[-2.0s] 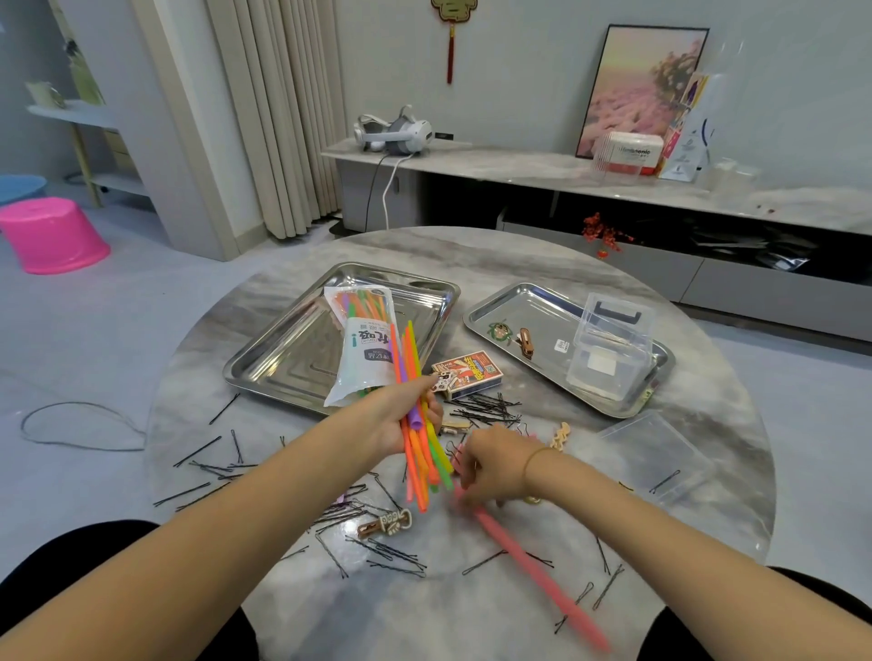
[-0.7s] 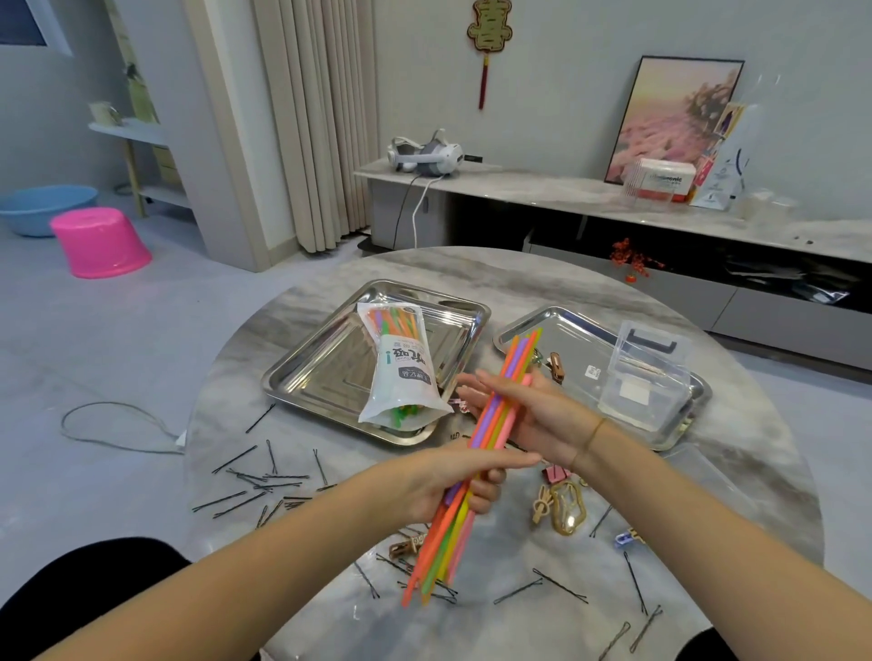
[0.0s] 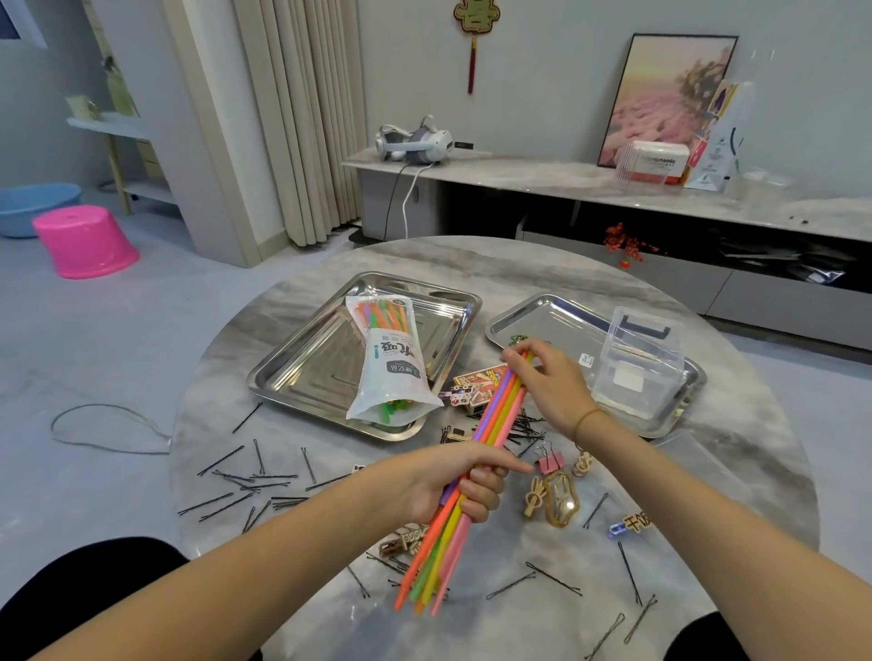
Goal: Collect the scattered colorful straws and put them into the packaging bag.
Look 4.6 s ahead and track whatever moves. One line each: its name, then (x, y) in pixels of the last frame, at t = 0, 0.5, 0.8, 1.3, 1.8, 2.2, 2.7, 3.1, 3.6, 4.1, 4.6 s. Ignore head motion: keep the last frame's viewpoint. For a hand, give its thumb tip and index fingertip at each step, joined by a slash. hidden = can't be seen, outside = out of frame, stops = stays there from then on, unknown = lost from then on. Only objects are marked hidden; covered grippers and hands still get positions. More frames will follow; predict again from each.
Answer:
bundle of colorful straws: (471, 477) (464, 465) (475, 452) (480, 461) (483, 453) (494, 440) (500, 429) (492, 417) (484, 414) (470, 400) (460, 392)
pink straw: (477, 497) (474, 490) (495, 469) hidden hidden hidden hidden hidden hidden hidden hidden
white straw packaging bag: (390, 358) (390, 358) (390, 358) (390, 358) (388, 330) (390, 316) (404, 323) (421, 347) (424, 341) (417, 340) (406, 331)
left hand: (530, 469)/(490, 466) (526, 435)/(503, 435) (523, 470)/(517, 468) (385, 414)/(372, 378) (367, 364)/(376, 344) (371, 325)/(373, 322) (395, 347)/(399, 335) (442, 392)/(441, 398) (444, 402)/(496, 357) (432, 396)/(478, 357) (427, 364)/(451, 313)
right hand: (506, 348)/(502, 355) (465, 378)/(466, 388) (447, 411)/(443, 422) (426, 447)/(442, 446) (435, 454)/(433, 449) (442, 441)/(439, 444) (439, 398)/(432, 410) (438, 399)/(449, 393) (472, 375)/(441, 396) (481, 366)/(452, 392) (464, 470)/(444, 396)

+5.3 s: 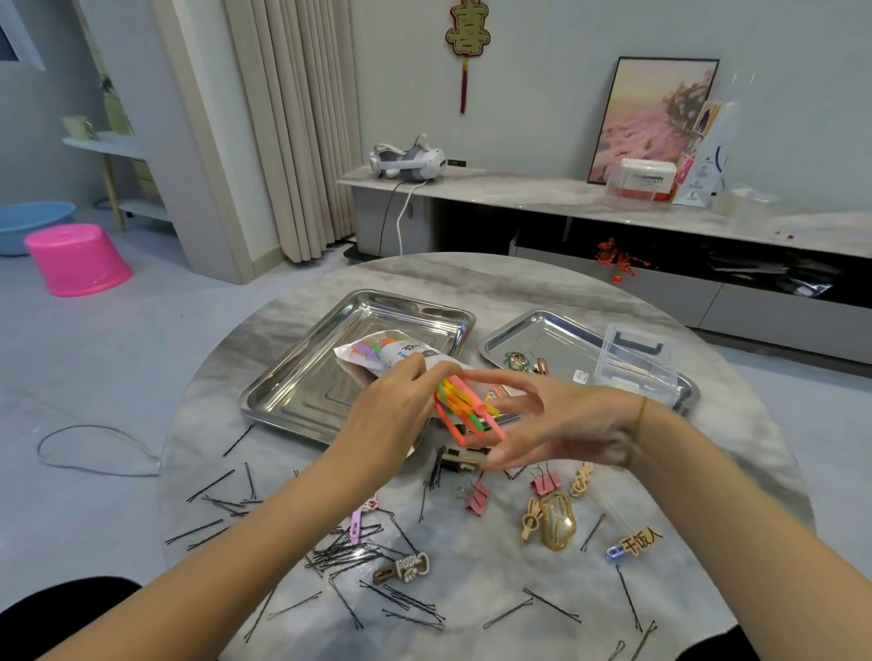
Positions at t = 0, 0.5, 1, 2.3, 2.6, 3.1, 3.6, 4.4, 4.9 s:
bundle of colorful straws: (455, 395) (463, 391) (456, 392) (462, 409) (468, 410) (469, 421) (475, 411) stops
white straw packaging bag: (398, 357) (404, 361) (402, 359) (420, 367) stops
left hand: (429, 411)/(455, 374) (449, 387)/(459, 348) (437, 389)/(447, 352) (454, 397)/(466, 364) (458, 401)/(471, 368) (464, 405)/(477, 378) (463, 400)/(475, 372) (452, 390)/(465, 359) (455, 392)/(469, 365)
right hand: (497, 464)/(455, 383) (468, 410)/(474, 394) (487, 413)/(495, 394) (463, 401)/(475, 383) (467, 436)/(472, 379) (454, 404)/(488, 393) (460, 414)/(487, 388) (457, 476)/(452, 350) (457, 455)/(451, 360)

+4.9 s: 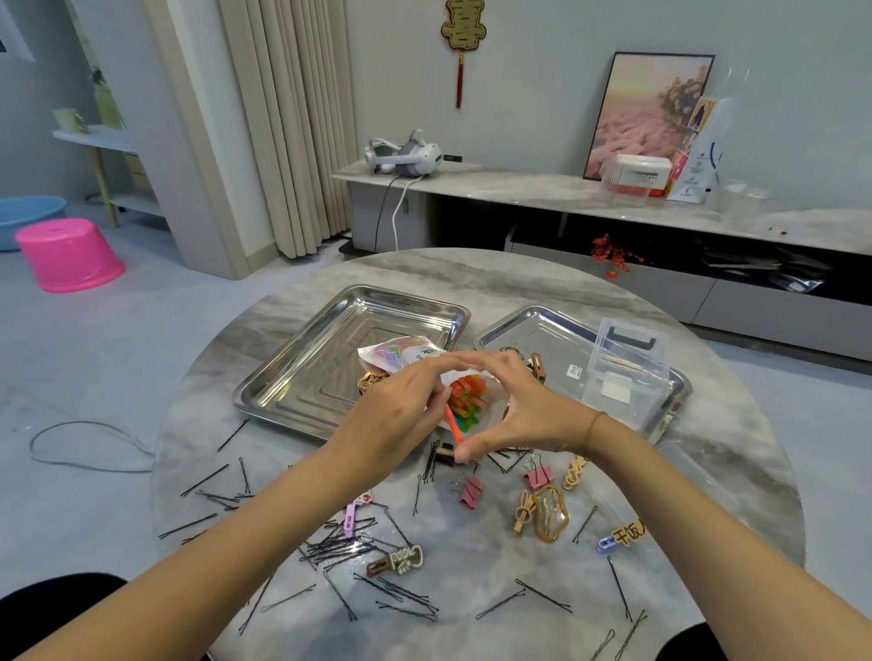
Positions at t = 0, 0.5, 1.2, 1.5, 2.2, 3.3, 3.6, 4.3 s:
left hand: (448, 386)/(462, 359) (451, 389)/(465, 362) (452, 391)/(467, 363) (446, 389)/(462, 364) (409, 416)/(443, 377) (418, 395)/(408, 401) (412, 386)/(408, 398) (426, 404)/(426, 413)
right hand: (451, 449)/(444, 355) (449, 402)/(442, 364) (449, 382)/(456, 357) (455, 448)/(447, 356) (456, 396)/(461, 379) (442, 400)/(452, 402) (450, 391)/(456, 402) (445, 396)/(445, 408)

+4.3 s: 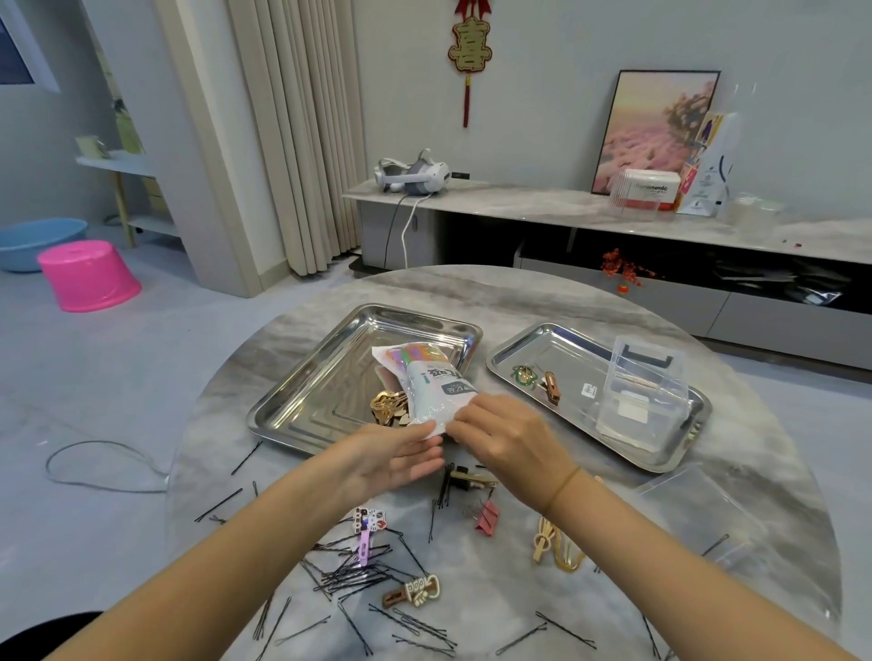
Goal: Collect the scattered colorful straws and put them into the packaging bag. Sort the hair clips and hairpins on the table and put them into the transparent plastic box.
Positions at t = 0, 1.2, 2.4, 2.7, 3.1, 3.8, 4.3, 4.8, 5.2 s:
white straw packaging bag: (429, 383) (425, 391) (417, 395) (413, 399) (412, 409) (408, 396) (382, 385) (339, 355) (361, 351)
left hand: (441, 428)/(441, 436) (446, 429)/(445, 434) (464, 445)/(469, 449) (430, 422)/(459, 457) (449, 437)/(453, 450) (382, 390)/(394, 397) (354, 361)/(373, 384) (362, 350)/(343, 348) (371, 349)/(344, 330)
right hand: (460, 420)/(460, 432) (478, 436)/(475, 442) (482, 430)/(478, 445) (471, 427)/(470, 441) (499, 419)/(486, 435) (496, 409)/(470, 417) (431, 423)/(406, 425) (426, 452)/(413, 421) (498, 470)/(479, 401)

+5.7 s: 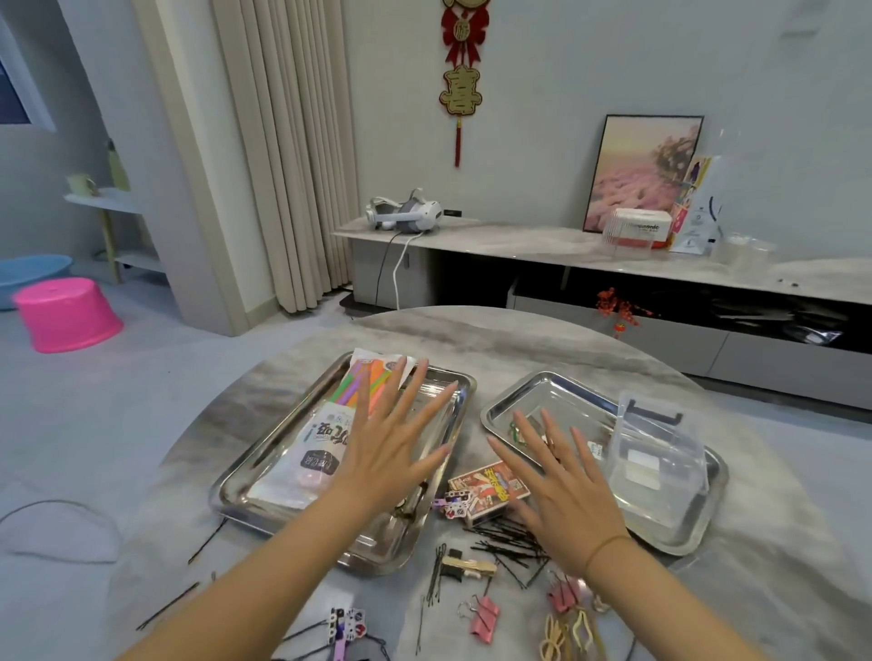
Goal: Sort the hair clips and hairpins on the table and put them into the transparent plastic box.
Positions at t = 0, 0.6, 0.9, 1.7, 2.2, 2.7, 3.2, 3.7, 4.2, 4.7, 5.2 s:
transparent plastic box: (657, 459) (657, 459) (657, 459) (541, 431) (443, 580) (413, 552) (365, 471) (363, 461) (375, 591) outside outside
purple cartoon hair clip: (343, 632) (343, 632) (343, 632) (343, 632) (343, 632) (343, 632) (343, 632) (383, 608) (504, 564) (492, 567) (491, 560)
brown hair clip with lettered plaque: outside outside outside outside outside outside outside outside (570, 645) hidden hidden
pink binder clip: (484, 617) (484, 617) (484, 617) (484, 617) (484, 617) (484, 617) (484, 617) (484, 617) (549, 598) hidden hidden
bunch of black bobby pins: outside outside outside outside outside outside outside (343, 651) (507, 605) (490, 609) (490, 609)
left hand: (453, 438)/(450, 381) (492, 525)/(500, 452) (517, 559)/(530, 468) (487, 465)/(470, 406) (393, 525)/(394, 469) (328, 514)/(331, 488) (276, 466)/(274, 446) (275, 450)/(280, 439) (293, 543)/(308, 526) (305, 597)/(319, 577) (330, 540)/(330, 512)
right hand: (512, 500)/(502, 437) (567, 486)/(557, 432) (619, 490)/(631, 439) (583, 504)/(568, 507) (500, 641)/(508, 652) (501, 623)/(528, 534) outside outside (444, 645)/(431, 608) (510, 561)/(501, 554) (496, 565)/(495, 537)

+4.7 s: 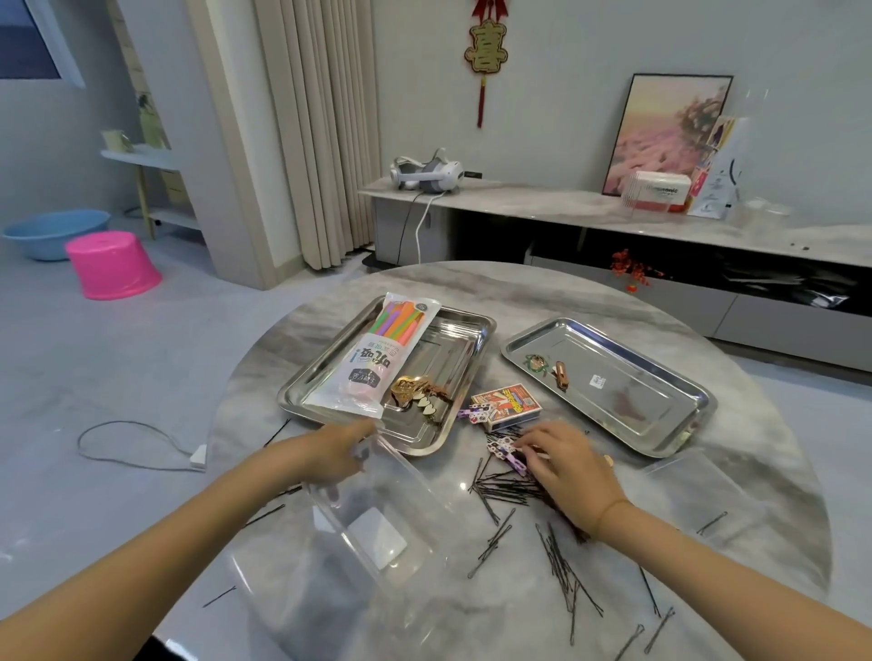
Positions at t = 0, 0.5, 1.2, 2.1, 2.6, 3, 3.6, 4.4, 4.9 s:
purple cartoon hair clip: (508, 454) (508, 451) (465, 421) (391, 482) (377, 529) (365, 509) (365, 509) (365, 509) hidden
purple cartoon hair clip: (477, 413) (477, 413) (477, 413) (477, 413) (474, 413) (444, 412) (386, 487) (383, 496) hidden
brown hair clip with lettered plaque: hidden hidden hidden (406, 488) (393, 535) (390, 527) stops
pink binder clip: hidden hidden hidden (583, 468) (583, 468) (583, 468) (573, 465) (561, 462) (553, 459)
left hand: (366, 459)/(374, 448) (383, 421)/(380, 406) (472, 406)/(468, 433) (428, 473)/(414, 484) (413, 525)/(390, 517) (394, 404)/(392, 423) (380, 481)/(384, 490) (501, 388)/(515, 405) (505, 416)/(517, 446)
right hand: (524, 446)/(516, 443) (511, 455)/(511, 437) (461, 438)/(456, 416) (482, 433)/(470, 430) (500, 459)/(483, 426) (462, 415)/(457, 413) (470, 459)/(466, 436) (549, 471)/(558, 460) (553, 472)/(547, 457)

